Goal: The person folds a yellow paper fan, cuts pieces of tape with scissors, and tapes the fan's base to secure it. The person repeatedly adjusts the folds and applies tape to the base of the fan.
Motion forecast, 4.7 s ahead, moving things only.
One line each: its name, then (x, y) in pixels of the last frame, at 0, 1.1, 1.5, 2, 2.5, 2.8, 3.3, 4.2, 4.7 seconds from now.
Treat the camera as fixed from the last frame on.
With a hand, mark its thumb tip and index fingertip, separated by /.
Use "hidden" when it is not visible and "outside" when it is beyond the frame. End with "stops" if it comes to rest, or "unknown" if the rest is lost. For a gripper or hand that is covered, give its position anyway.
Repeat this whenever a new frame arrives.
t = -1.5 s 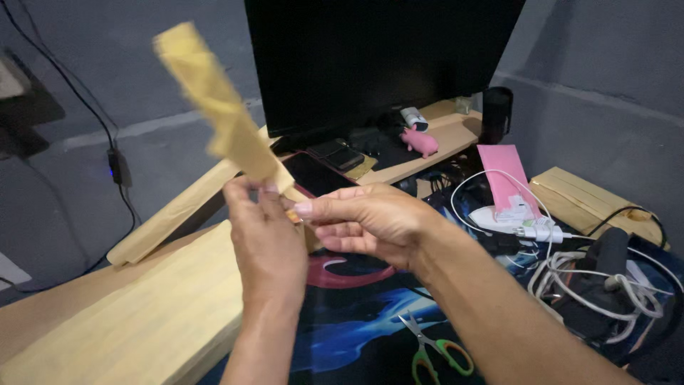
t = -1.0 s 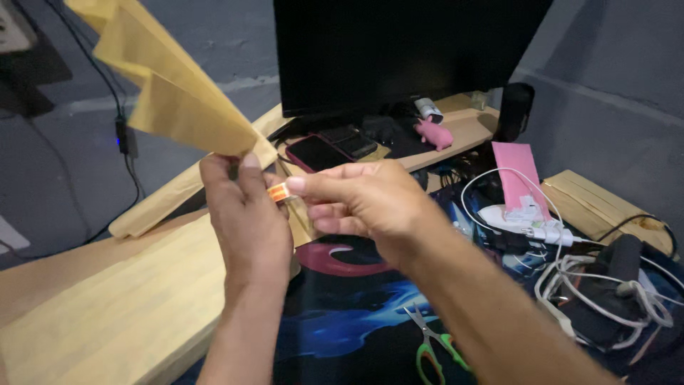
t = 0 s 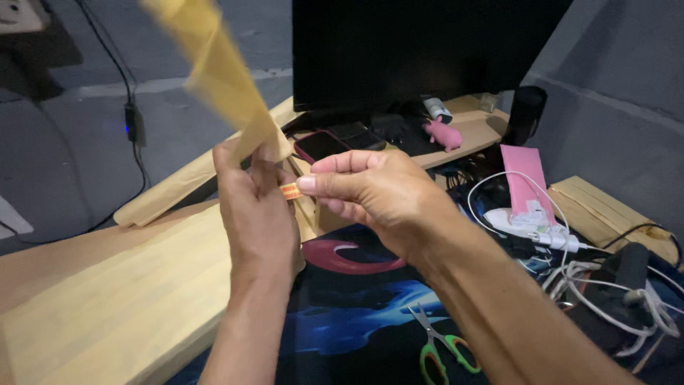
yellow pleated paper fan: (222, 73) (198, 74) (196, 69) (233, 70) (206, 75) (189, 79) (159, 67) (177, 68) (177, 65)
small yellow-orange tape roll: (291, 191) (286, 181) (285, 175) (295, 182) (287, 179) (288, 180) (285, 171) (290, 167) (294, 165)
left hand: (266, 136)/(264, 129) (262, 133)/(254, 119) (258, 127)/(253, 117) (275, 130)/(276, 126) (266, 132)/(261, 110) (263, 137)/(257, 121) (254, 125)/(271, 142) (262, 117)/(264, 100) (269, 111)/(278, 96)
right hand: (303, 182)/(306, 178) (302, 177)/(310, 175) (304, 170)/(308, 179) (309, 172)/(309, 186) (303, 177)/(316, 177) (310, 170)/(309, 177) (318, 175)/(314, 181) (328, 160)/(316, 171) (334, 148)/(327, 163)

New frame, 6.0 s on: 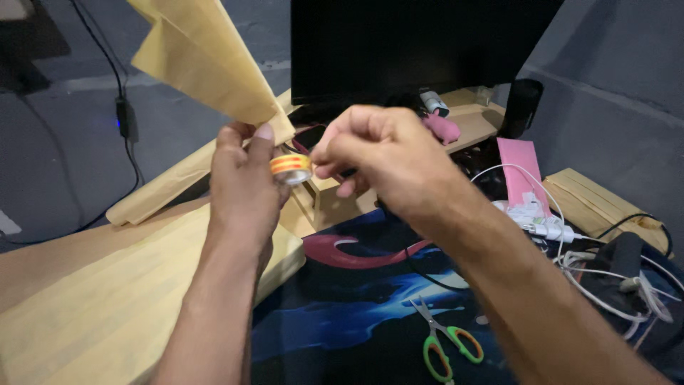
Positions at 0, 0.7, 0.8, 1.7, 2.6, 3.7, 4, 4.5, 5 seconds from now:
yellow pleated paper fan: (205, 60) (243, 73) (243, 72) (220, 71) (244, 53) (348, 59) (340, 62) (371, 50) (243, 47)
small yellow-orange tape roll: (291, 169) (343, 147) (343, 145) (350, 120) (410, 107) (370, 140) (368, 136) (365, 129) (335, 141)
left hand: (265, 125)/(268, 121) (316, 125)/(321, 114) (316, 128)/(324, 121) (326, 119)/(351, 104) (347, 111)/(366, 105) (333, 141)/(331, 144) (328, 145)/(322, 148) (323, 130)/(315, 132) (331, 124)/(341, 111)
right hand: (325, 145)/(320, 158) (354, 88)/(354, 101) (351, 89)/(356, 100) (370, 71)/(365, 103) (401, 108)/(384, 119) (368, 143)/(374, 155) (367, 145)/(363, 155) (344, 143)/(342, 142) (371, 95)/(362, 106)

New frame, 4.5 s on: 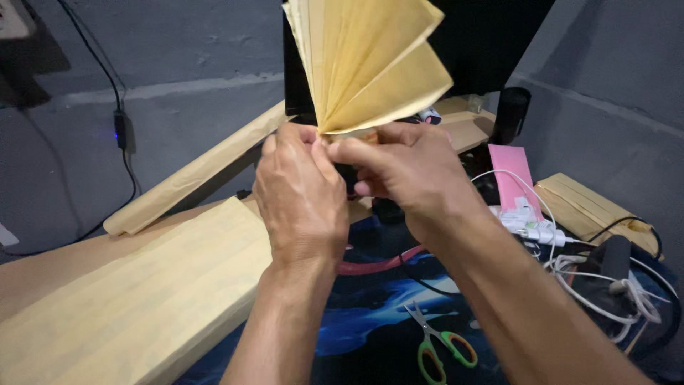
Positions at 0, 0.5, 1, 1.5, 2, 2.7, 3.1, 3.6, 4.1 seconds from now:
yellow pleated paper fan: (363, 62) (239, 58) (216, 89) (253, 101) (281, 37) (248, 69) (231, 105) (236, 104) (211, 97)
small yellow-orange tape roll: (358, 137) (329, 149) (336, 146) (333, 133) (313, 127) hidden hidden (342, 137) (345, 138)
left hand: (317, 138)/(309, 140) (325, 132)/(334, 119) (312, 139)/(303, 120) (345, 130)/(343, 118) (326, 122)/(337, 122) (319, 141)/(317, 134) (320, 121)/(332, 126) (305, 127)/(313, 127) (324, 146)/(316, 139)
right hand: (337, 151)/(336, 150) (363, 105)/(355, 116) (345, 107)/(352, 116) (351, 110)/(367, 118) (357, 92)/(361, 99) (335, 119)/(335, 129) (343, 120)/(330, 133) (349, 117)/(346, 112) (348, 130)/(338, 126)

